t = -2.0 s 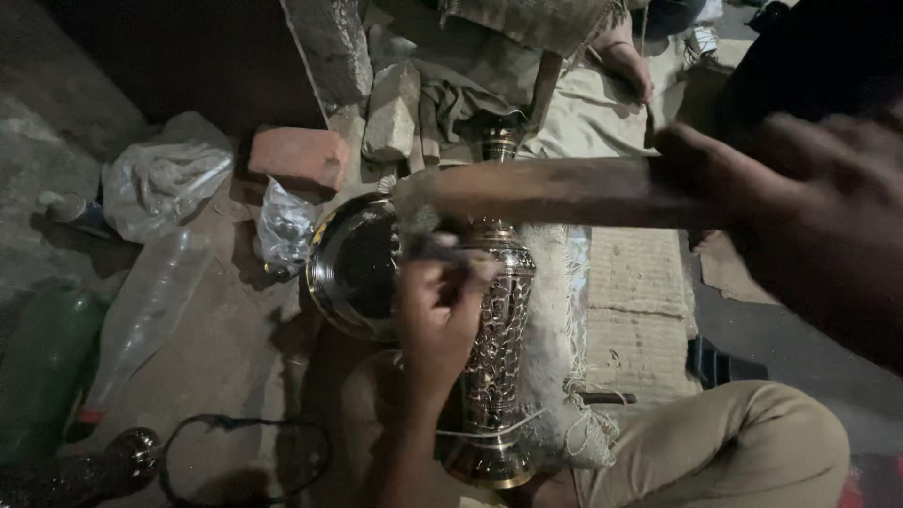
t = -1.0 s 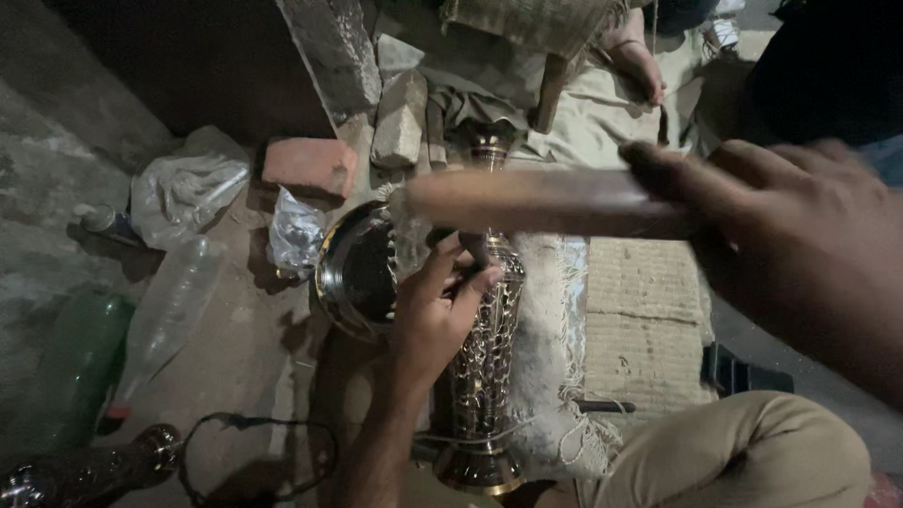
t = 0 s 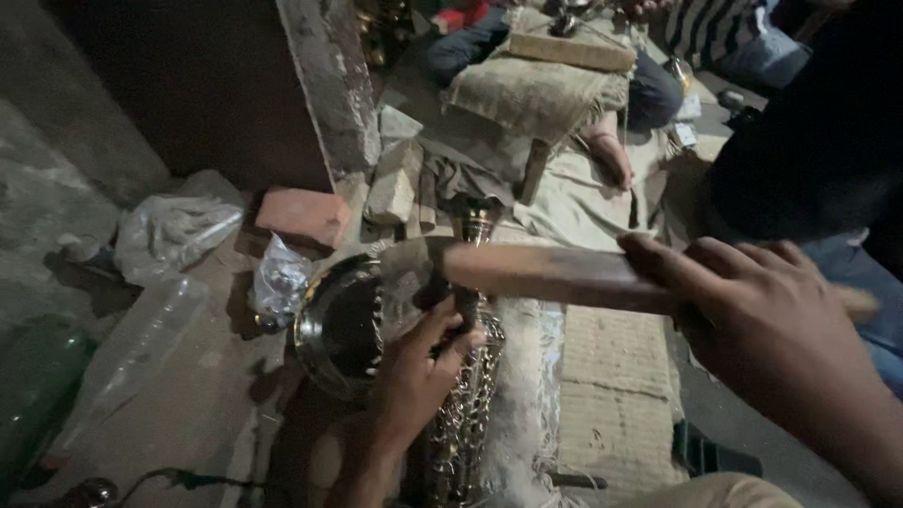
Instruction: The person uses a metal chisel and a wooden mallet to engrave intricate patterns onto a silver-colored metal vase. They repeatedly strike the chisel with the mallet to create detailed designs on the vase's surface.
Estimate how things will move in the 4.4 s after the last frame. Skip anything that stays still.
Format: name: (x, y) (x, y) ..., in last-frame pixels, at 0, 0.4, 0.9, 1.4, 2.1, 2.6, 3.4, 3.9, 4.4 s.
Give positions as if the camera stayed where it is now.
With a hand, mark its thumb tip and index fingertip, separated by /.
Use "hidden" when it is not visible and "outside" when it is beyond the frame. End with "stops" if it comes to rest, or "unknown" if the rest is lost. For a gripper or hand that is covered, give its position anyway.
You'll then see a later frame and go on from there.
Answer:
wooden mallet stick: (593, 279) (588, 274) (620, 266) (645, 450) (722, 401) (669, 413) (678, 425) (713, 416) (664, 409)
dark metal chisel: (466, 308) (471, 306) (478, 319) (532, 352) (552, 355) (537, 349) (527, 347) (539, 349) (581, 363)
left hand: (478, 339)/(470, 300) (482, 338)/(474, 294) (489, 353)/(472, 312) (513, 382)/(546, 336) (520, 373)/(555, 346) (505, 365)/(542, 340) (492, 356)/(530, 337) (497, 356)/(537, 340) (547, 378)/(584, 353)
right hand: (669, 305)/(638, 237) (674, 311)/(649, 240) (691, 327)/(668, 245) (617, 500)/(625, 443) (645, 460)/(688, 413) (642, 459)/(671, 408) (635, 444)/(673, 399) (663, 456)/(717, 405) (683, 462)/(709, 415)

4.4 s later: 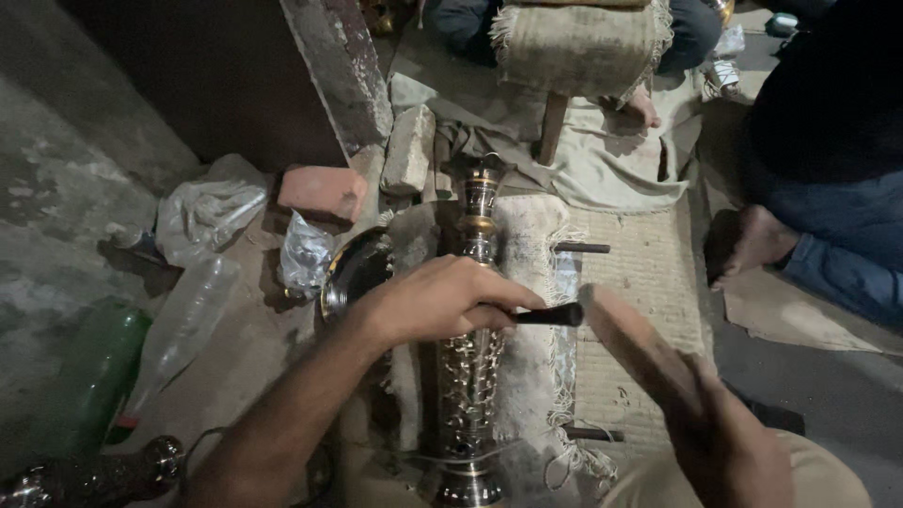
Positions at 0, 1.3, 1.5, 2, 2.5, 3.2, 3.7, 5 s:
wooden mallet stick: (652, 363) (671, 254) (686, 246) (636, 264) (703, 240) (620, 265) (674, 170) (567, 244)
dark metal chisel: (543, 316) (562, 270) (555, 270) (546, 277) (547, 267) (468, 283) (482, 306) (476, 301)
left hand: (509, 332)/(546, 307) (564, 301)/(559, 251) (551, 300)/(550, 250) (551, 296)/(554, 257) (540, 295)/(545, 251) (501, 302)/(480, 290) (509, 312)/(498, 314) (498, 303)/(487, 304)
right hand: (670, 414)/(698, 367) (707, 314)/(715, 245) (695, 307)/(704, 241) (709, 317)/(703, 257) (693, 304)/(710, 246) (685, 311)/(670, 247) (658, 275)/(667, 220) (647, 265)/(625, 207)

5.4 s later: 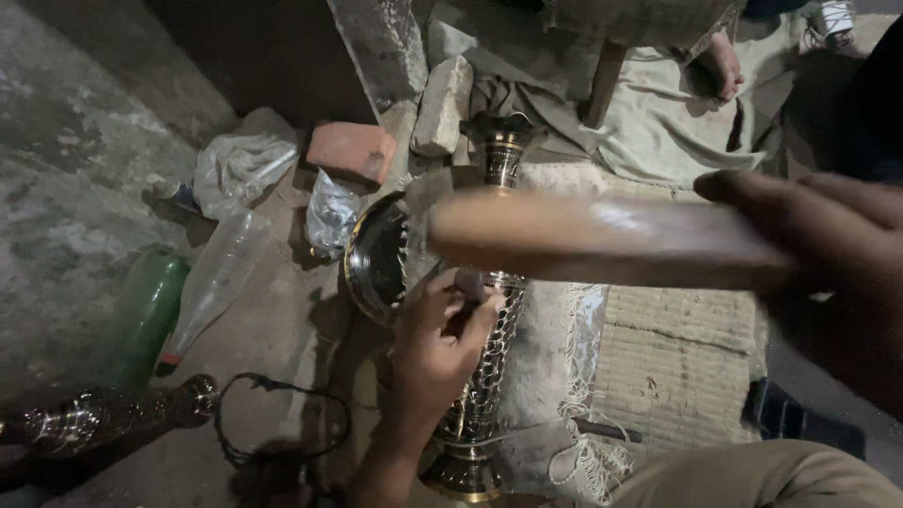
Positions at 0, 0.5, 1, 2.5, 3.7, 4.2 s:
wooden mallet stick: (621, 240) (641, 256) (652, 241) (672, 231) (655, 318) (667, 275)
dark metal chisel: (471, 288) (499, 284) (522, 287) (522, 278) (539, 298) (538, 299)
left hand: (495, 301)/(478, 280) (532, 305)/(514, 290) (541, 311)/(522, 269) (525, 310)/(513, 264) (541, 329)/(540, 279) (541, 331)/(536, 278)
right hand: (721, 263)/(705, 178) (752, 304)/(734, 226) (753, 298)/(725, 217) (732, 291)/(731, 210) (709, 364)/(703, 306) (731, 350)/(742, 277)

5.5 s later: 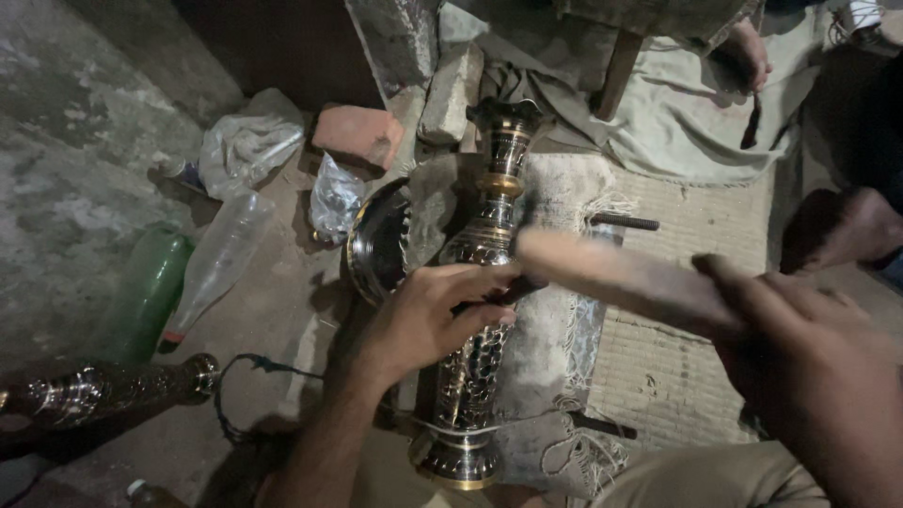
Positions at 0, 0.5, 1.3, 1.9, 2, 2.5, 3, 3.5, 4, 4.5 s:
wooden mallet stick: (642, 285) (703, 295) (602, 335) (689, 311) (616, 320) (709, 309) (646, 331) (709, 369) (654, 354) (706, 353)
dark metal chisel: (514, 289) (506, 290) (487, 336) (497, 319) (494, 320) (496, 315) (483, 317) (481, 325) (525, 336) (570, 314)
left hand: (509, 320)/(518, 273) (501, 321)/(514, 278) (479, 370)/(492, 322) (481, 351)/(501, 301) (485, 349)/(499, 298) (479, 350)/(505, 297) (463, 349)/(492, 301) (463, 355)/(489, 305) (508, 358)/(532, 308) (554, 343)/(566, 297)
right hand: (734, 352)/(733, 285) (722, 344)/(739, 300) (654, 398)/(656, 339) (659, 385)/(685, 321) (680, 384)/(690, 321) (657, 382)/(683, 327) (670, 381)/(688, 319) (655, 401)/(685, 362) (647, 433)/(691, 369) (687, 397)/(718, 339)

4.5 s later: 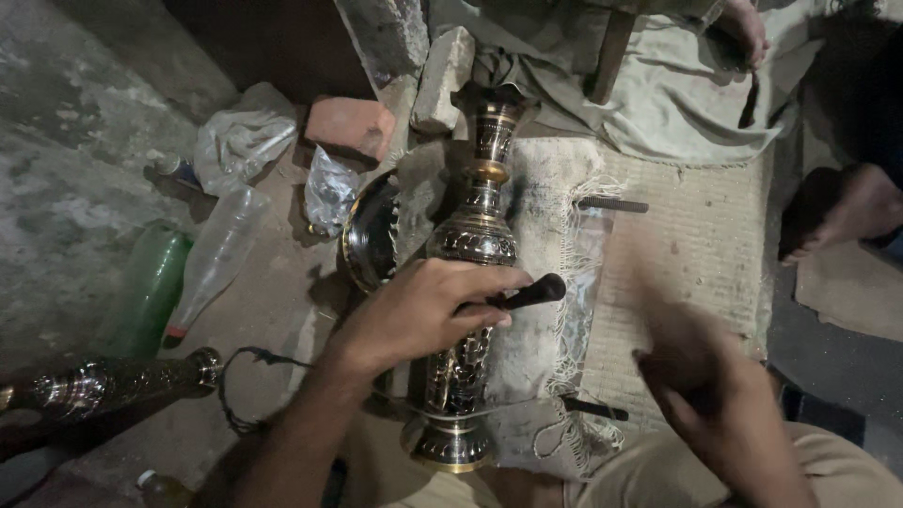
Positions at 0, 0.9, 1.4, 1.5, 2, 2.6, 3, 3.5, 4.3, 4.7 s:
wooden mallet stick: (670, 332) (730, 302) (647, 336) (737, 343) (658, 407) (682, 376) (545, 344) (600, 335) (618, 401) (619, 341)
dark metal chisel: (529, 295) (519, 290) (493, 289) (487, 295) (431, 304) (406, 335) (412, 333) (405, 324) (390, 325) (368, 323)
left hand: (511, 324)/(526, 279) (492, 316)/(518, 274) (470, 319)/(493, 273) (463, 323)/(489, 277) (416, 345)/(442, 292) (386, 371)/(416, 318) (392, 364)/(421, 317) (381, 355)/(409, 310) (364, 351)/(390, 314) (348, 354)/(372, 309)
right hand: (652, 376)/(682, 318) (665, 374)/(699, 317) (673, 393)/(697, 346) (652, 393)/(706, 345) (625, 475)/(664, 423) (562, 421)/(598, 397) (590, 422)/(607, 368) (551, 414)/(575, 373) (586, 412)/(593, 368) (540, 394)/(576, 346)

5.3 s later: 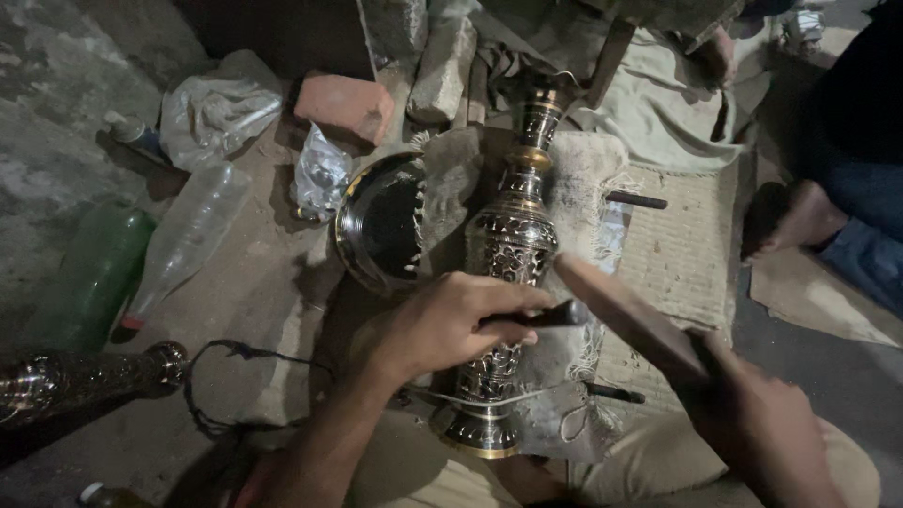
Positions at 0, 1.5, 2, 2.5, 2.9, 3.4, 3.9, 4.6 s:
wooden mallet stick: (642, 327) (667, 328) (757, 336) (768, 345) (637, 308) (693, 277) (639, 303) (713, 254)
dark metal chisel: (549, 316) (551, 307) (542, 303) (531, 312) (520, 332) (542, 319) (530, 324) (534, 309)
left hand: (534, 341)/(555, 301) (532, 336)/(556, 289) (522, 336)/(548, 287) (523, 342)/(532, 298) (532, 358)/(531, 322) (549, 348)/(543, 306) (543, 342)/(539, 308) (532, 341)/(529, 296)
right hand: (701, 388)/(718, 346) (722, 385)/(739, 336) (735, 386)/(752, 328) (736, 372)/(736, 321) (718, 369)/(707, 303) (757, 352)/(763, 265) (752, 347)/(714, 270) (718, 341)/(733, 278)

